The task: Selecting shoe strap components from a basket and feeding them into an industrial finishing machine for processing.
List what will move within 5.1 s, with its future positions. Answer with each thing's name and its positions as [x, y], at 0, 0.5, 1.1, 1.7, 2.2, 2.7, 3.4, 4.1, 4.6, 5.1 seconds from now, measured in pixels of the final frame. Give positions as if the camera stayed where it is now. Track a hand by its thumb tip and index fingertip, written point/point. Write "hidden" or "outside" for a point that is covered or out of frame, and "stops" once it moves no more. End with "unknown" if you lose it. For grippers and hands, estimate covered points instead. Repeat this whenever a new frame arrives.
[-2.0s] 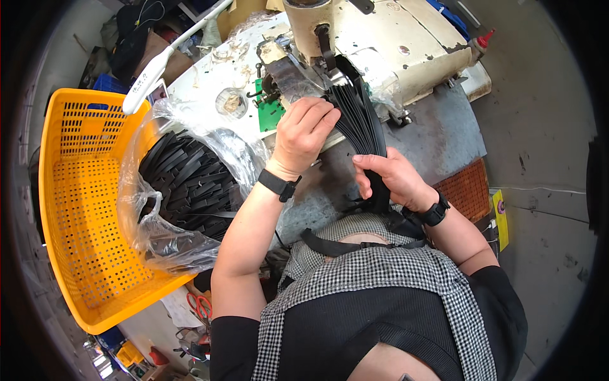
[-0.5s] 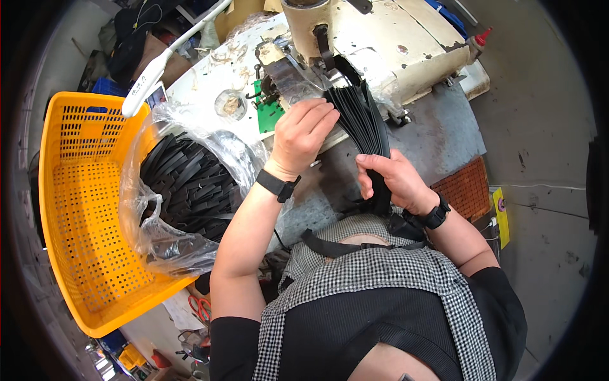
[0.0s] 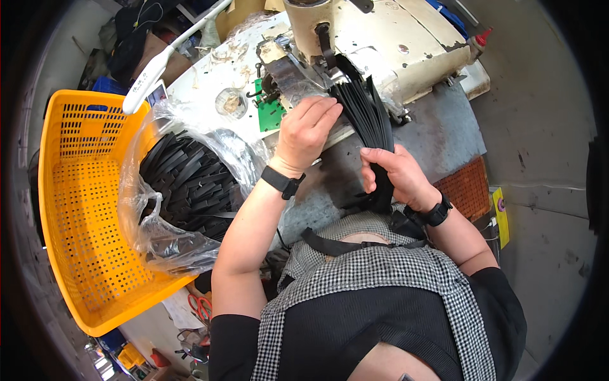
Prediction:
bundle of black shoe straps: [376, 138] [346, 143] [330, 141] [310, 134] [306, 138] [288, 196] [337, 218] [335, 162] [339, 148] [343, 150]
left hand: [328, 116]/[338, 107] [375, 140]/[387, 159] [366, 151]/[380, 161] [339, 138]/[353, 149] [321, 136]/[347, 149] [338, 221]/[348, 160] [376, 202]/[374, 202] [355, 146]/[359, 152] [360, 138]/[371, 131] [362, 141]/[370, 137]
right hand: [365, 149]/[368, 166] [363, 190]/[363, 184] [360, 194]/[347, 163] [364, 202]/[353, 197] [354, 204]/[366, 208] [373, 194]/[364, 182] [363, 182]/[366, 172] [365, 203]/[347, 151] [340, 192]/[334, 175] [345, 182]/[340, 137]

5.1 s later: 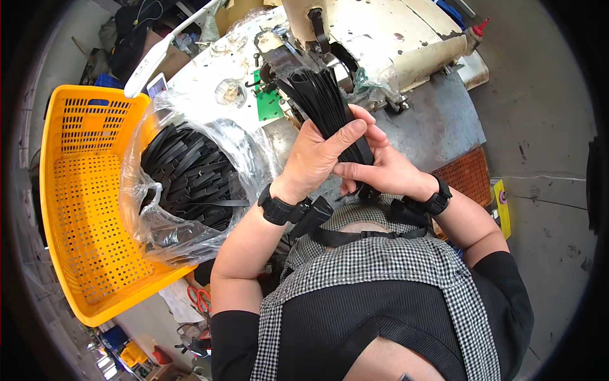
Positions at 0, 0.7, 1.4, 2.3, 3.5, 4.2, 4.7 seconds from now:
bundle of black shoe straps: [340, 131] [340, 143] [345, 140] [354, 131] [356, 129] stops
left hand: [358, 120]/[367, 118] [335, 112]/[333, 92] [329, 154]/[345, 122] [322, 112]/[333, 95] [329, 112]/[335, 98] [318, 111]/[334, 95] [326, 113]/[332, 99]
right hand: [343, 162]/[337, 120] [335, 160]/[342, 171] [338, 156]/[346, 167] [346, 146]/[354, 157] [347, 146]/[354, 157] [349, 144]/[354, 157] [352, 143]/[355, 156]

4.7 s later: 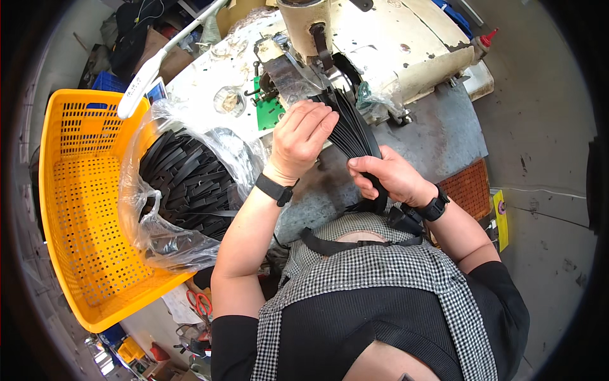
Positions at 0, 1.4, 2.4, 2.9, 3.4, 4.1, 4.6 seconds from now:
bundle of black shoe straps: [360, 145] [367, 145] [369, 143] [368, 143] [371, 142] stops
right hand: [352, 161]/[355, 174] [357, 158]/[363, 175] [360, 154]/[361, 171] [359, 152]/[356, 173] [363, 153]/[361, 172] [365, 151]/[362, 170] [366, 149]/[363, 168]

